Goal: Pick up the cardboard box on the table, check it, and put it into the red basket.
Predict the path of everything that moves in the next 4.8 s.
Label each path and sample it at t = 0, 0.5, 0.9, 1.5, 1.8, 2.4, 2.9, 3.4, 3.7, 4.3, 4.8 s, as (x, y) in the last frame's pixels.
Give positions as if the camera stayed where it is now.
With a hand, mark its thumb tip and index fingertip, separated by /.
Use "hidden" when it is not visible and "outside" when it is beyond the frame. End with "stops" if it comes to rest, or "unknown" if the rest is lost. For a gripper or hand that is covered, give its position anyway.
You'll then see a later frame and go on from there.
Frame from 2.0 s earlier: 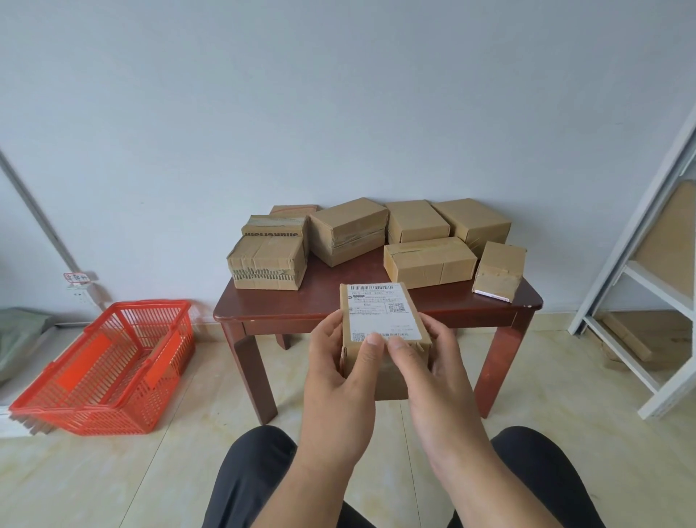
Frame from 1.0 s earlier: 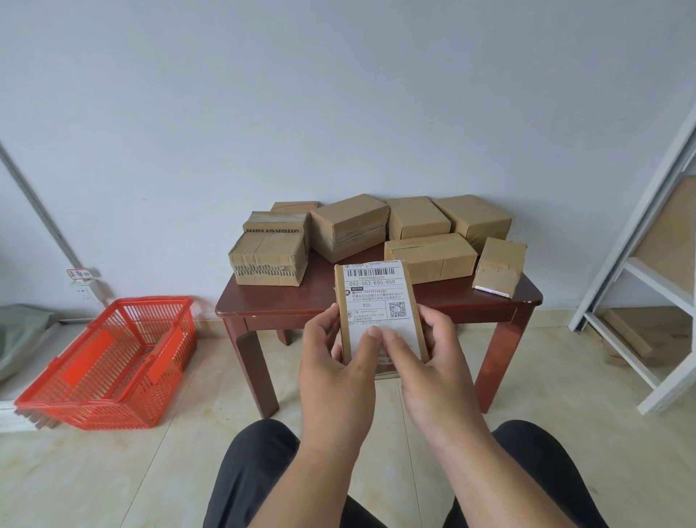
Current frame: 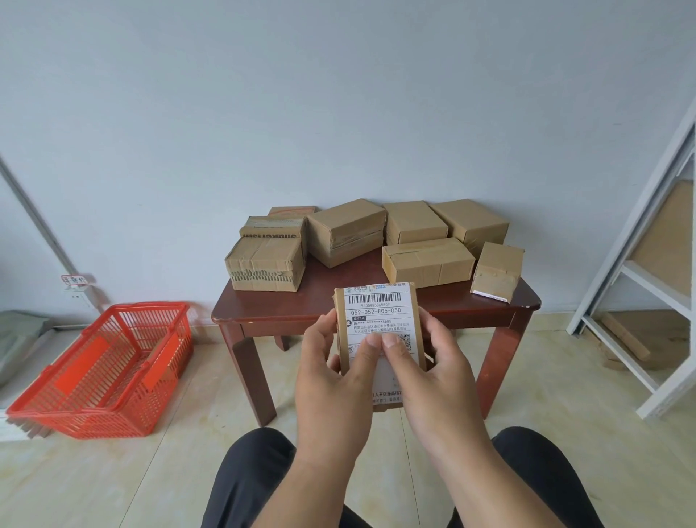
small cardboard box with white shipping label: (378, 344) (379, 353) (382, 359) (382, 360) (382, 357) (383, 328) (380, 325) (382, 318) (382, 323) (382, 327) (386, 334)
left hand: (374, 332)/(347, 308) (378, 333)/(359, 309) (379, 339)/(363, 321) (377, 328)/(359, 306) (377, 331)/(357, 316) (371, 297)/(357, 293) (372, 309)/(354, 298) (376, 317)/(353, 306) (375, 317)/(359, 299) (373, 311)/(365, 299) (375, 307)/(360, 296)
right hand: (388, 332)/(403, 305) (392, 331)/(398, 312) (395, 330)/(400, 323) (399, 324)/(395, 326) (397, 330)/(395, 334) (391, 298)/(399, 302) (389, 298)/(397, 307) (394, 306)/(407, 309) (393, 313)/(414, 314) (392, 313)/(404, 303) (396, 305)/(410, 307)

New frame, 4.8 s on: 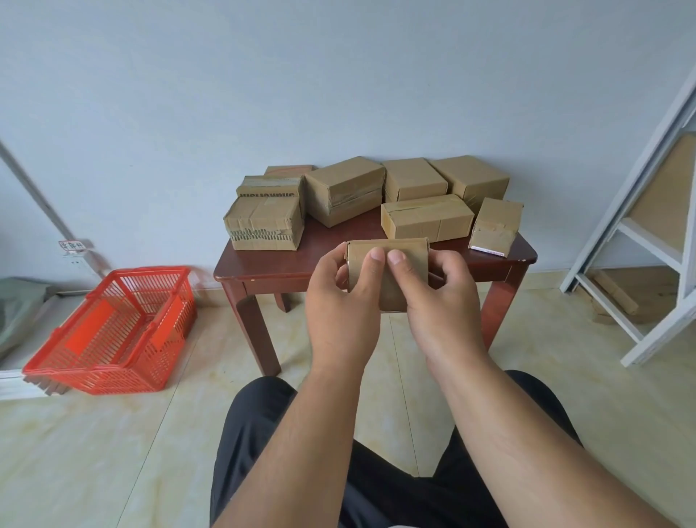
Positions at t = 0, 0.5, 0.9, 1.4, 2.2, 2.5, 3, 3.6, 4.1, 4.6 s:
small cardboard box with white shipping label: (387, 275) (382, 271) (387, 262) (381, 265) (386, 284) (383, 293) (381, 293) (382, 277) (379, 284) (376, 297)
left hand: (377, 249)/(362, 240) (376, 244)/(369, 250) (380, 262)/(359, 246) (381, 265)/(359, 243) (380, 271)/(357, 255) (374, 261)/(350, 259) (369, 251)/(353, 252) (374, 273)/(351, 259) (374, 277)/(349, 255) (363, 270)/(338, 259)
right hand: (398, 247)/(410, 251) (395, 242)/(413, 245) (398, 260)/(417, 249) (392, 265)/(412, 243) (394, 259)/(401, 248) (393, 263)/(403, 257) (392, 260)/(401, 269) (392, 258)/(406, 262) (390, 262)/(407, 262) (386, 272)/(400, 263)

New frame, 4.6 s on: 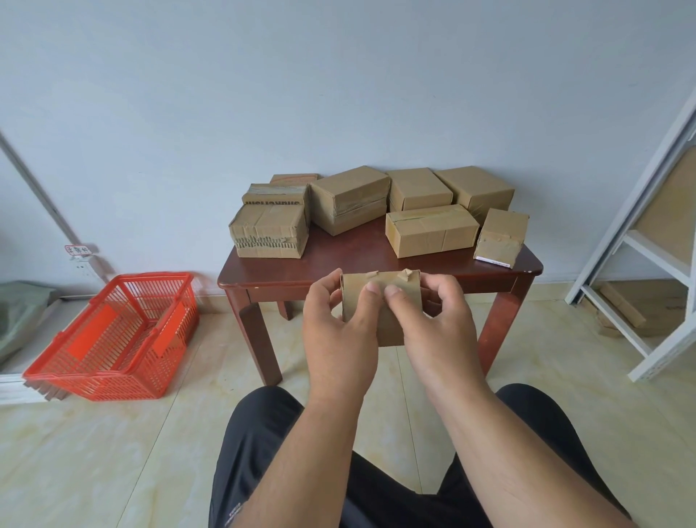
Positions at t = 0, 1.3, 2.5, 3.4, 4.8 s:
small cardboard box with white shipping label: (382, 308) (377, 267) (382, 268) (378, 286) (385, 299)
left hand: (369, 280)/(344, 268) (375, 283)/(354, 258) (373, 291)/(352, 261) (376, 288)/(350, 266) (373, 269)/(356, 255)
right hand: (393, 283)/(407, 274) (406, 267)/(386, 266) (389, 287)/(403, 255) (392, 287)/(405, 278) (395, 275)/(405, 265)

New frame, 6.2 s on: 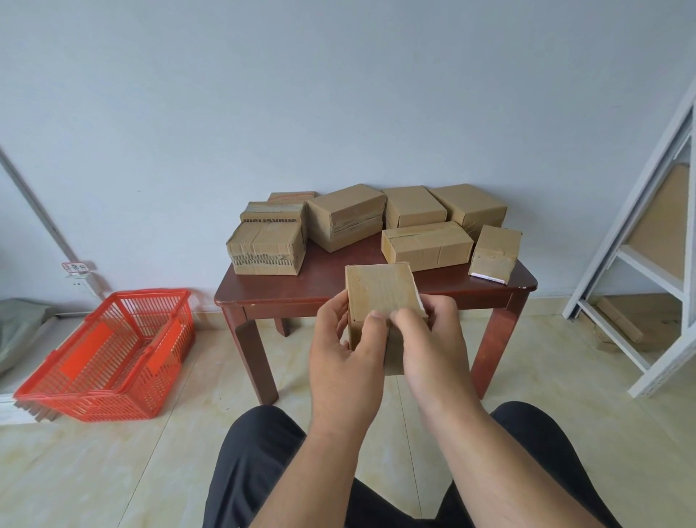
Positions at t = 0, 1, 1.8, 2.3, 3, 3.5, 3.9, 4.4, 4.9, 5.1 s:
small cardboard box with white shipping label: (384, 315) (382, 304) (383, 313) (378, 311) (374, 306) (369, 308) (374, 321) (381, 335) stops
left hand: (375, 310)/(361, 289) (376, 299)/(357, 276) (376, 310)/(362, 280) (370, 296)/(355, 280) (371, 311)/(352, 278) (363, 303)/(347, 277) (370, 306)/(350, 274) (371, 297)/(360, 279) (372, 294)/(362, 280) (378, 300)/(367, 279)
right hand: (391, 307)/(407, 293) (388, 298)/(405, 275) (391, 288)/(408, 270) (388, 301)/(402, 276) (383, 314)/(395, 285) (378, 311)/(395, 290) (382, 299)/(386, 277) (389, 304)/(396, 289) (392, 299)/(395, 289) (393, 296)/(398, 289)

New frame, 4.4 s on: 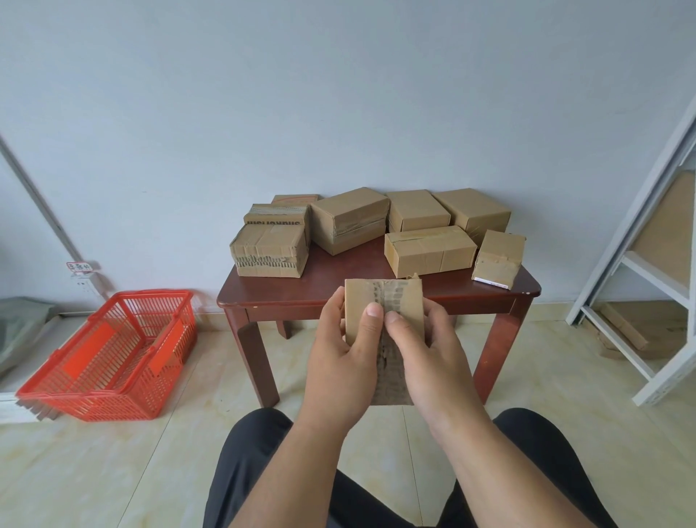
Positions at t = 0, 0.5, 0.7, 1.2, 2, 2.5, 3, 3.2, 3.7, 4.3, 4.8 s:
small cardboard box with white shipping label: (384, 340) (381, 342) (386, 342) (384, 336) (388, 325) (383, 338) (382, 337) (373, 331) (376, 325) (378, 326) (378, 340)
left hand: (375, 302)/(364, 283) (376, 299)/(365, 284) (382, 305)/(371, 284) (372, 311)/(359, 280) (381, 323)/(355, 289) (375, 319)/(357, 303) (371, 319)/(367, 294) (357, 307)/(347, 292) (365, 332)/(363, 292) (377, 336)/(362, 293) (374, 334)/(359, 297)
right hand: (392, 309)/(399, 293) (395, 304)/(398, 294) (396, 301)/(402, 294) (388, 313)/(401, 298) (398, 303)/(417, 270) (391, 307)/(408, 287) (386, 309)/(404, 287) (385, 314)/(393, 295) (382, 321)/(384, 287) (388, 320)/(399, 293) (388, 317)/(398, 300)

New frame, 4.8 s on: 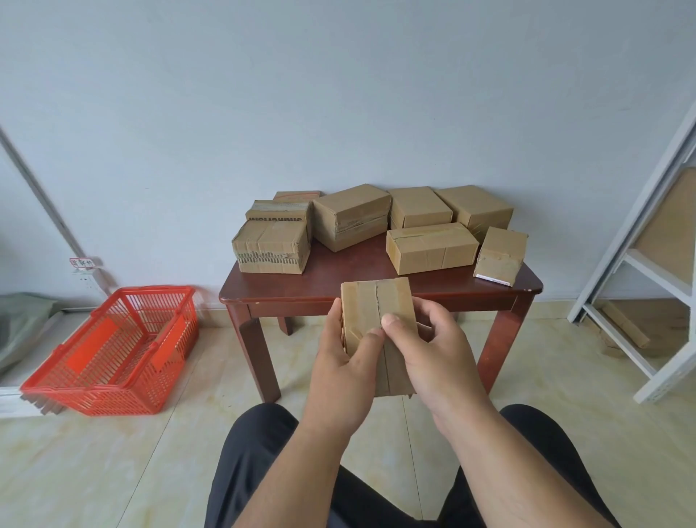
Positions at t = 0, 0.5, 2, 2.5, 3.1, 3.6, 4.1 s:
small cardboard box with white shipping label: (380, 335) (385, 359) (378, 329) (383, 332) (370, 344) (379, 315) (373, 310)
left hand: (376, 328)/(361, 292) (374, 318)/(355, 300) (371, 319)/(352, 292) (376, 316)/(352, 294) (359, 309)/(343, 301) (395, 354)/(360, 304) (398, 360)/(349, 295)
right hand: (390, 312)/(400, 295) (391, 306)/(403, 313) (385, 321)/(401, 295) (395, 305)/(407, 289) (387, 307)/(395, 306) (370, 304)/(379, 280) (364, 301)/(370, 271)

